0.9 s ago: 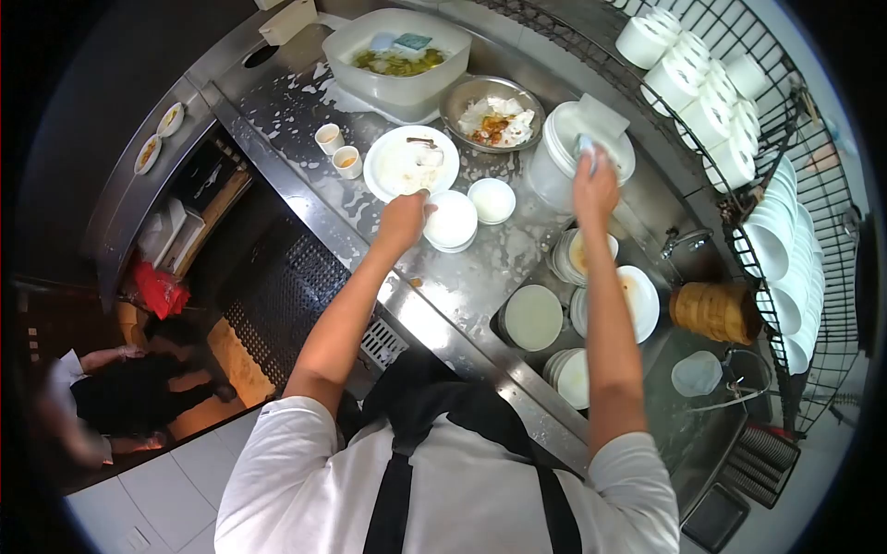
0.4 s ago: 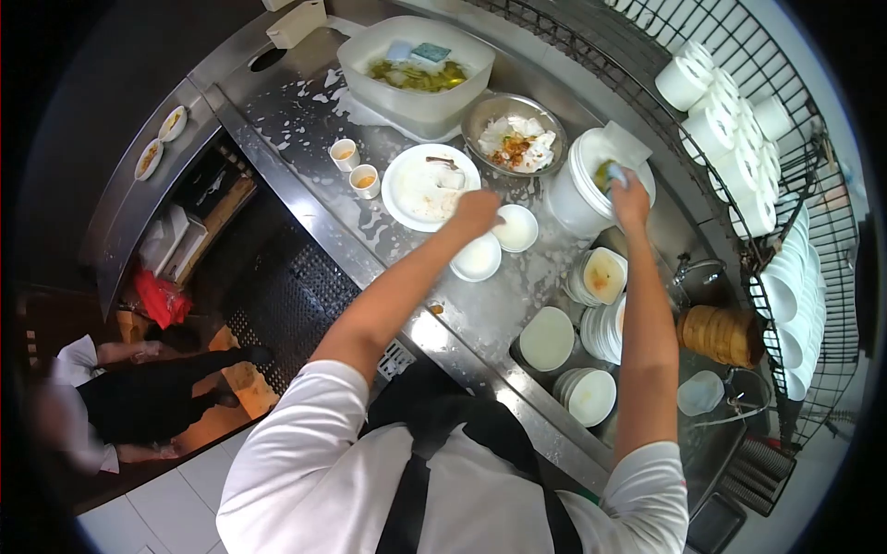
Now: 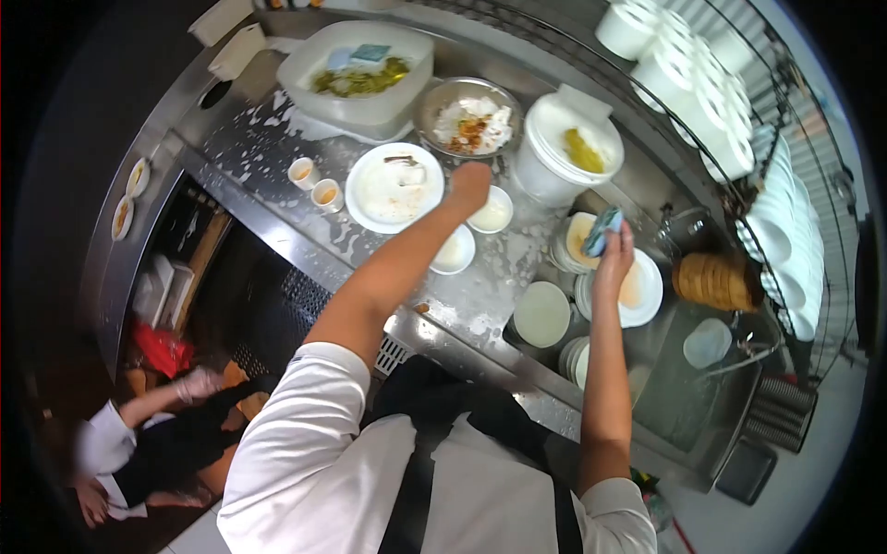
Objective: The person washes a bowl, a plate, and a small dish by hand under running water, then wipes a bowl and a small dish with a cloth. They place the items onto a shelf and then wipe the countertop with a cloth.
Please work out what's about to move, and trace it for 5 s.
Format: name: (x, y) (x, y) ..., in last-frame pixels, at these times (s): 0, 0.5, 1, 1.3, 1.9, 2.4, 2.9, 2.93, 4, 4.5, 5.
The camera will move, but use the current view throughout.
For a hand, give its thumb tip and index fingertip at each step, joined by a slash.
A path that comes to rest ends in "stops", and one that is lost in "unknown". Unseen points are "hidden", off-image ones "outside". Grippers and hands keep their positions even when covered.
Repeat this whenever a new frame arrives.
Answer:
blue-green sponge: (601, 231) (505, 245) (554, 240) (579, 251) (561, 233) (546, 217) hidden hidden (608, 172) (588, 289) (562, 253)
small white bowl: (489, 209) (505, 223) (520, 207) (579, 261) (555, 249) (570, 244) (536, 226) (530, 220) (447, 242) stops
small white bowl: hidden hidden (508, 226) (508, 226) (508, 226) (508, 226) (508, 226) (508, 226) (501, 216) (602, 249) (585, 256)
left hand: (480, 179)/(480, 181) (493, 200)/(498, 197) (497, 207)/(502, 186) (582, 270)/(577, 245) (548, 235)/(546, 228) (570, 231)/(562, 224) (528, 218)/(518, 209) (522, 213)/(509, 204) (488, 216)/(472, 204) (581, 242)/(600, 224) (563, 257)/(578, 238)
right hand: (610, 231)/(615, 218) (526, 236)/(513, 239) (561, 241)/(565, 233) (581, 263)/(585, 254) (562, 281)/(563, 275) (575, 232)/(561, 220) (564, 213)/(546, 207) (554, 218)/(536, 212) (617, 172)/(612, 158) (594, 298)/(609, 287) (568, 268)/(572, 257)

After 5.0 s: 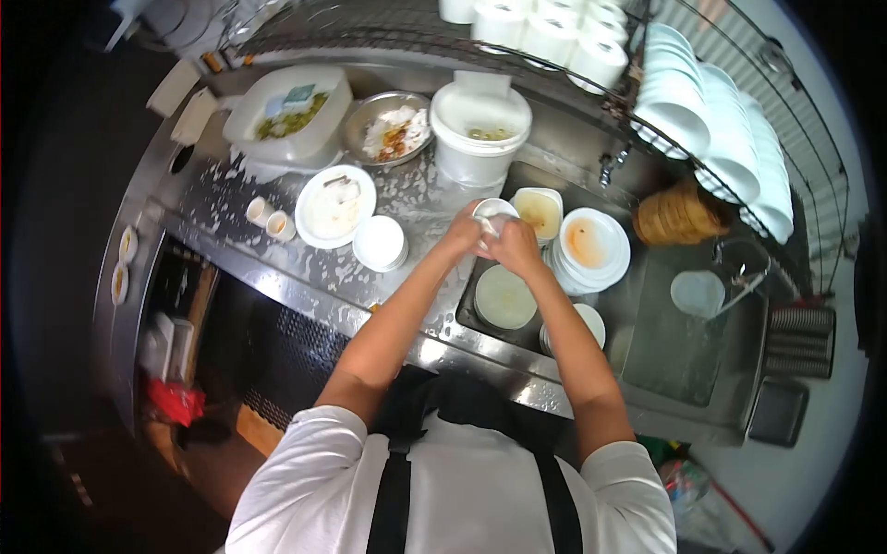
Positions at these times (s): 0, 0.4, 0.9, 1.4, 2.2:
blue-green sponge: (493, 226) (488, 227) (481, 229) (474, 231) (462, 112)
small white bowl: (495, 216) (471, 215) (487, 214) (431, 205) (380, 241)
left hand: (481, 226)/(496, 205) (456, 206)/(457, 201) (486, 205)/(487, 196) (422, 196)/(413, 193) (364, 223)/(364, 230)
right hand: (492, 236)/(494, 224) (471, 249)/(470, 242) (501, 212)/(486, 199) (474, 186)/(462, 191) (392, 246)/(397, 236)

